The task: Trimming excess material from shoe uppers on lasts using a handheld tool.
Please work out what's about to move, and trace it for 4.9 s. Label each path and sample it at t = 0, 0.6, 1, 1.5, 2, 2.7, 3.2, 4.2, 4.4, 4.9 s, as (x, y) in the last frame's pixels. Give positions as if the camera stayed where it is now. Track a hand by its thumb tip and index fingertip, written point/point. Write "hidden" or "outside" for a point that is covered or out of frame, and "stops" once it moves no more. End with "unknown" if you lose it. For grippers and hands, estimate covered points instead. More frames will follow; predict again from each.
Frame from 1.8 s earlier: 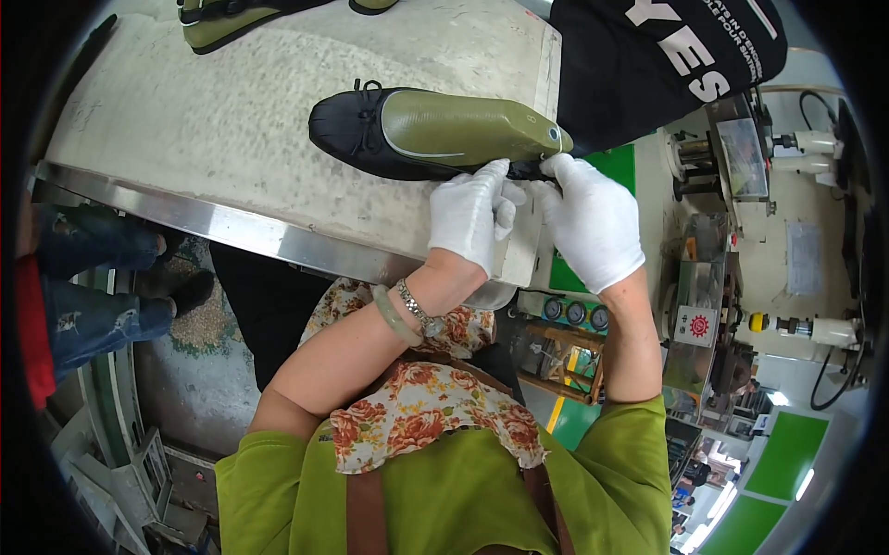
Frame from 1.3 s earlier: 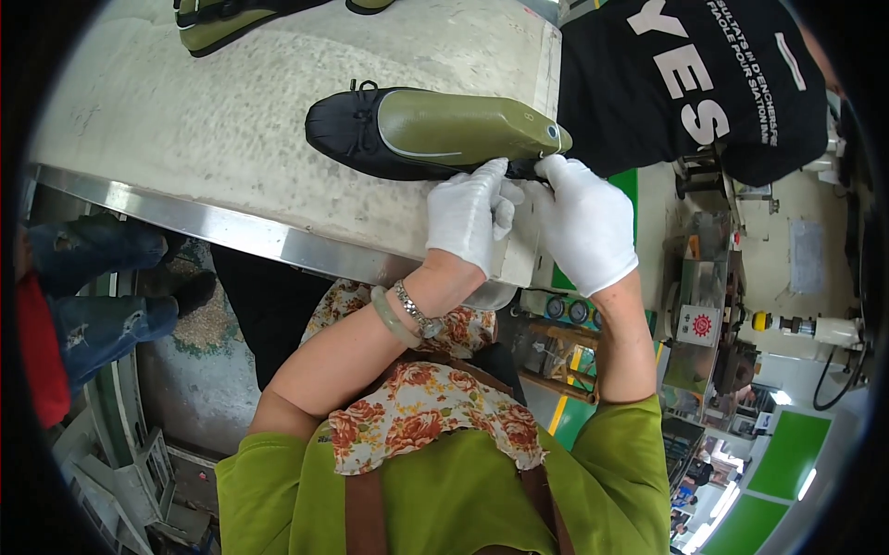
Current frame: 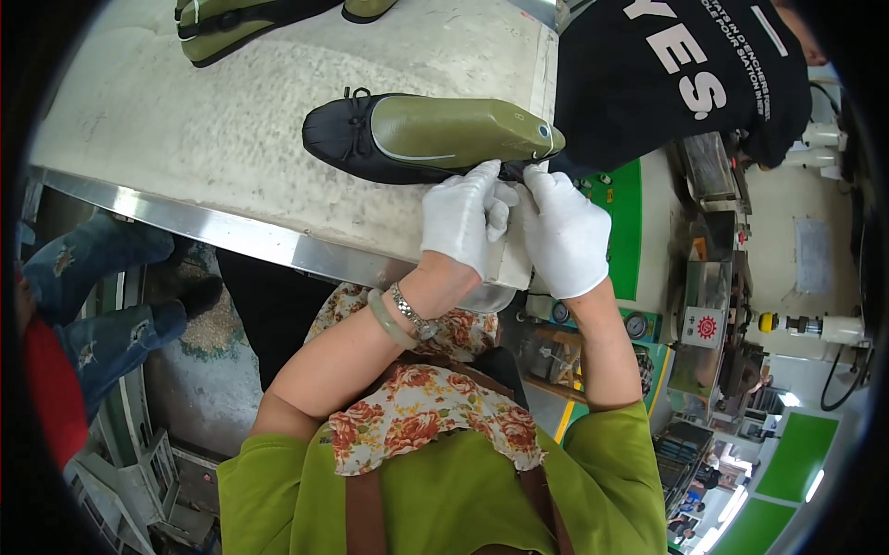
small metal thread snips: (528, 173) (535, 187) (516, 206) (494, 205) (485, 208) (487, 197) (502, 196) (456, 179) (450, 183) (515, 163)
black flat shoe on green last: (432, 137) (428, 132) (280, 99) hidden hidden hidden hidden hidden hidden hidden
black flat shoe on green last: hidden hidden outside outside outside (342, 72) (334, 103) (381, 135) (379, 135) (389, 124)
left hand: (494, 164)/(498, 186) (482, 155)/(489, 180) (263, 98)/(260, 125) outside outside (326, 41)/(324, 37) (320, 146)/(308, 116) (426, 154)/(437, 189) (431, 153)/(435, 179) (448, 138)/(459, 152)
right hand: (529, 194)/(528, 180) (536, 197)/(540, 182) (509, 214)/(519, 195) (488, 211)/(499, 191) (481, 218)/(494, 198) (483, 202)/(492, 188) (491, 204)/(503, 185) (466, 183)/(461, 160) (468, 182)/(463, 163) (508, 175)/(521, 143)

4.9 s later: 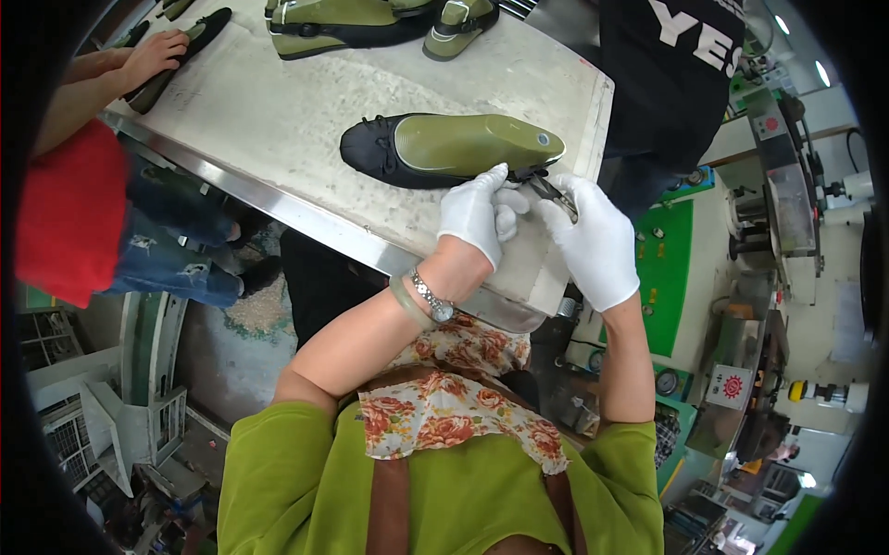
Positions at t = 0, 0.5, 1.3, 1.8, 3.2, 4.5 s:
small metal thread snips: (553, 194) (548, 186) (553, 184) (542, 179) (534, 211) (514, 190)
black flat shoe on green last: (451, 150) (444, 150) (437, 148) (436, 147) (195, 39) (195, 39)
black flat shoe on green last: hidden hidden hidden hidden outside (493, 153)
left hand: (500, 168)/(508, 181) (513, 174)/(524, 189) (516, 174)/(524, 190) (513, 173)/(523, 187) outside (468, 213)/(482, 187)
right hand: (546, 204)/(560, 177) (548, 192)/(557, 181) (547, 192)/(557, 183) (544, 192)/(548, 180) (531, 216)/(542, 201) (507, 191)/(507, 172)

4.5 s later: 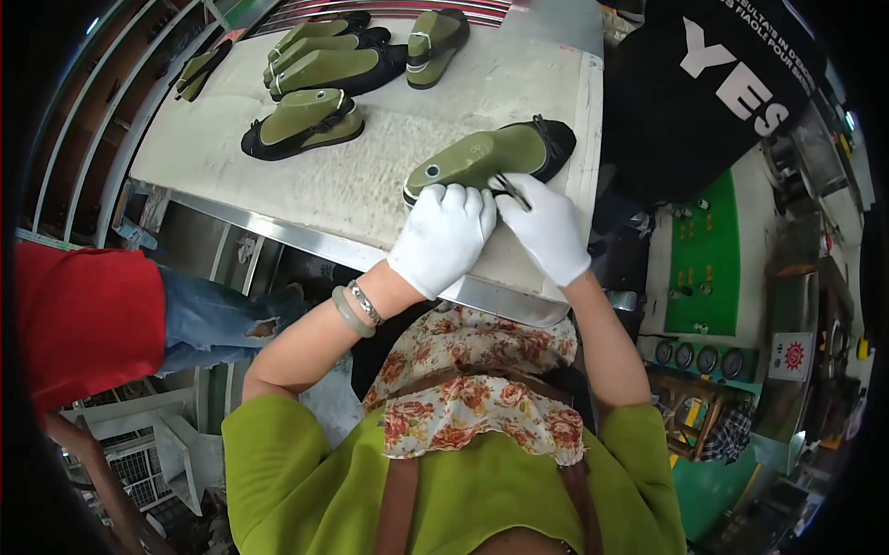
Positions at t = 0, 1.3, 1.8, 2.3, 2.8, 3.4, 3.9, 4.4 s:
small metal thread snips: (510, 191) (480, 220) (493, 224) (492, 227) (483, 231) (476, 226) (486, 227) (477, 227)
left hand: (470, 223)/(478, 196) (447, 209)/(461, 224) (452, 226)/(463, 243) stops
right hand: (501, 194)/(500, 177) (480, 223)/(474, 201) (491, 230)/(498, 210) (491, 230)/(501, 222) (482, 238)/(493, 230) (478, 233)/(488, 230) (492, 235)/(498, 228) (481, 235)/(490, 227)

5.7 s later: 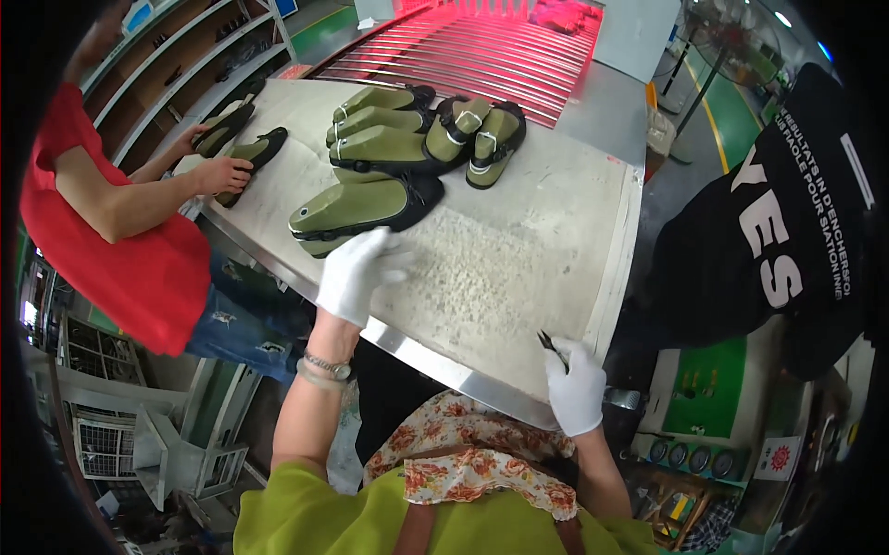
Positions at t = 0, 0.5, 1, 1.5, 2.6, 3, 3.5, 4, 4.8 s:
small metal thread snips: (553, 350) (546, 352) (548, 347) (581, 340) (553, 321) (540, 311) (559, 310) stops
black flat shoe on green last: (450, 135) (450, 135) (449, 158) (506, 274) (516, 278) (482, 281) (477, 284) stops
left hand: (378, 226)/(392, 232) (454, 110)/(444, 116) (428, 158)/(430, 148) (506, 304)/(495, 287) (547, 294)/(548, 320) (520, 294)/(524, 320) (526, 296)/(535, 311) stops
right hand: (550, 356)/(558, 345) (542, 359)/(554, 346) (544, 352)/(554, 340) (577, 351)/(583, 340) (563, 326)/(560, 310) (547, 317)/(543, 294) (560, 321)/(565, 300) stops

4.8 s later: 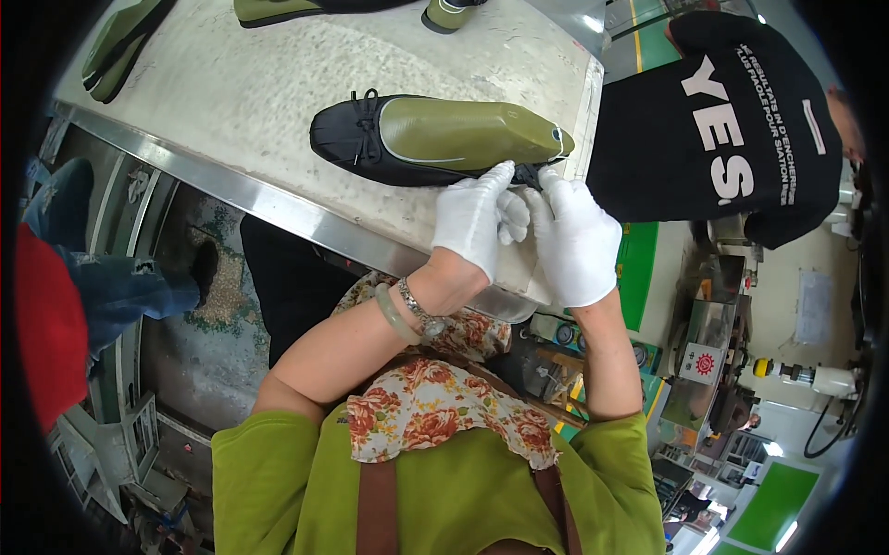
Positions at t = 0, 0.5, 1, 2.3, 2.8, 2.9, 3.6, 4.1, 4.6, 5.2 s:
small metal thread snips: (536, 182) (527, 178) (560, 201) (530, 178) (503, 171) (506, 171) (497, 184) (493, 183) (505, 197) (499, 207)
black flat shoe on green last: (440, 140) (444, 142) (383, 105) (266, 38) stops
black flat shoe on green last: (449, 14) (449, 14) (449, 14) (501, 58) (536, 158) (528, 156) (528, 158) (527, 158) (531, 161) (520, 162)
left hand: (506, 165)/(514, 187) (508, 167)/(516, 186) (436, 120)/(445, 135) (474, 87)/(473, 82) (458, 198)/(475, 174) (443, 178)/(435, 175) (450, 150)/(450, 181) (456, 164)/(473, 187) (456, 190)/(458, 201) (450, 199)/(451, 217)
right hand: (534, 197)/(543, 176) (534, 198)/(538, 185) (554, 206)/(564, 196) (521, 185)/(532, 174) (495, 176)/(496, 155) (490, 176)/(488, 155) (483, 186)/(483, 163) (481, 184)/(479, 165) (506, 214)/(513, 185) (505, 223)/(512, 221)

